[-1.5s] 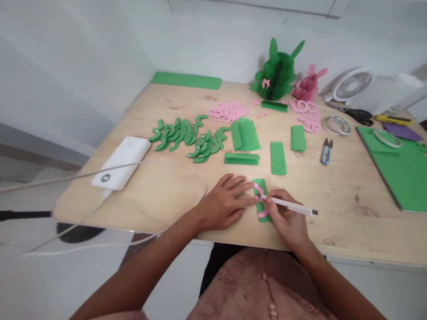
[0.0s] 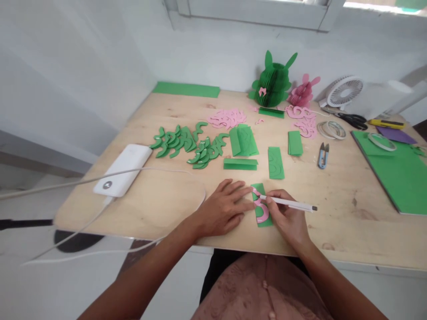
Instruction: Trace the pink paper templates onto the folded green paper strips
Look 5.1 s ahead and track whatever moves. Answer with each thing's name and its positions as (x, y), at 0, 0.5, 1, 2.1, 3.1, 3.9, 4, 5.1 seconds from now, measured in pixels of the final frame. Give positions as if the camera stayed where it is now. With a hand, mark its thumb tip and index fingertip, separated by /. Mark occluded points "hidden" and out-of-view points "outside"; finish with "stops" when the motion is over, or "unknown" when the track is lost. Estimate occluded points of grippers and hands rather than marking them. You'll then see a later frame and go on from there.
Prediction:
white pen: (288, 203) (282, 201) (280, 201) (284, 204) (287, 244) (283, 258) stops
left hand: (241, 215)/(256, 209) (242, 215)/(257, 207) (242, 214)/(257, 208) (242, 214)/(257, 208) (241, 214)/(255, 208) (241, 214)/(256, 208) (241, 215)/(256, 208) (244, 232)/(260, 220)
right hand: (267, 198)/(265, 199) (262, 198)/(260, 197) (261, 197)/(259, 196) (265, 199)/(263, 198) (272, 227)/(263, 221) (275, 234)/(260, 225) stops

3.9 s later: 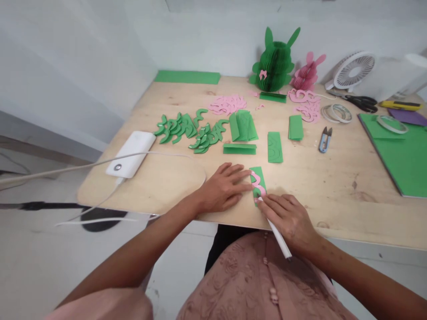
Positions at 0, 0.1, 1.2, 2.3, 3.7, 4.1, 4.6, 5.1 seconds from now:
white pen: (276, 232) (275, 233) (275, 231) (276, 232) (279, 227) (279, 226) (294, 206) (293, 202)
left hand: (239, 195)/(253, 190) (239, 195)/(253, 190) (241, 210)/(256, 200) (242, 213)/(256, 203) stops
right hand: (270, 211)/(256, 204) (270, 211)/(255, 205) (268, 213)/(257, 205) (269, 212)/(257, 205) (273, 208)/(260, 198) (273, 208)/(260, 199) (272, 199)/(266, 193) (274, 193)/(269, 185)

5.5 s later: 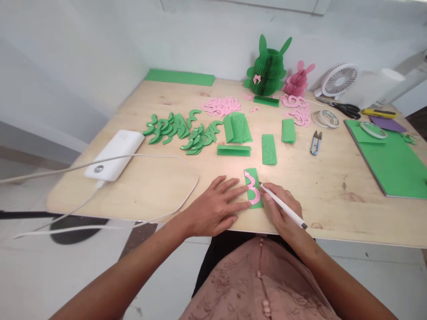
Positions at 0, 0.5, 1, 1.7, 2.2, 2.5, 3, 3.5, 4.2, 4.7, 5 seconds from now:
white pen: (284, 206) (282, 209) (281, 209) (281, 208) (281, 211) (287, 207) (280, 210) (273, 215) (277, 217) (273, 217) (273, 217)

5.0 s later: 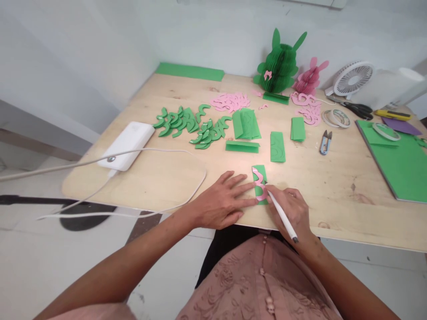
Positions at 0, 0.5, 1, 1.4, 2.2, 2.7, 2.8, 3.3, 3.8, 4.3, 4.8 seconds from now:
white pen: (282, 213) (282, 214) (282, 214) (284, 213) (284, 213) (289, 207) (297, 204) (289, 199) (286, 199) stops

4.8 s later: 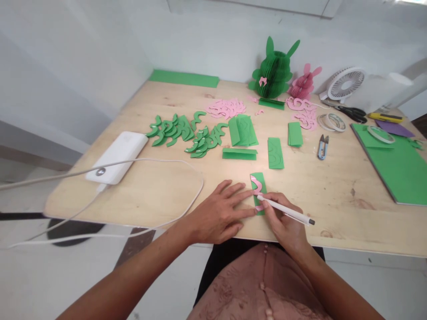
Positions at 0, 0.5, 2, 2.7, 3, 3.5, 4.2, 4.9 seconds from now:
white pen: (286, 210) (286, 211) (289, 213) (291, 216) (292, 218) (293, 220) (293, 223) (294, 224)
right hand: (266, 203)/(261, 200) (267, 203)/(262, 200) (270, 206)/(266, 203) (272, 207)/(268, 205) (272, 208)/(269, 206) (273, 210)/(269, 208) (274, 212)/(269, 210) (274, 213)/(270, 212)

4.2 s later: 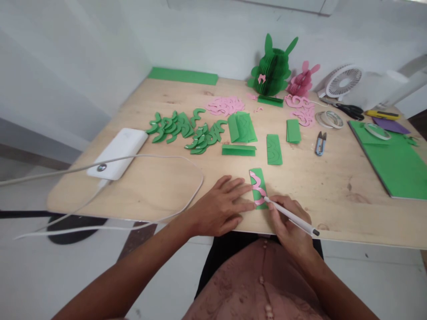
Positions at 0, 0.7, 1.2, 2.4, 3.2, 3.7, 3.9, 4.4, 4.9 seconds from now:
white pen: (291, 216) (291, 217) (291, 219) (285, 220) (306, 215) (284, 218) (283, 219) stops
right hand: (272, 205)/(268, 204) (272, 206)/(269, 206) (272, 206)/(268, 207) (266, 209)/(262, 207) (284, 202)/(280, 191) (275, 205)/(267, 195) stops

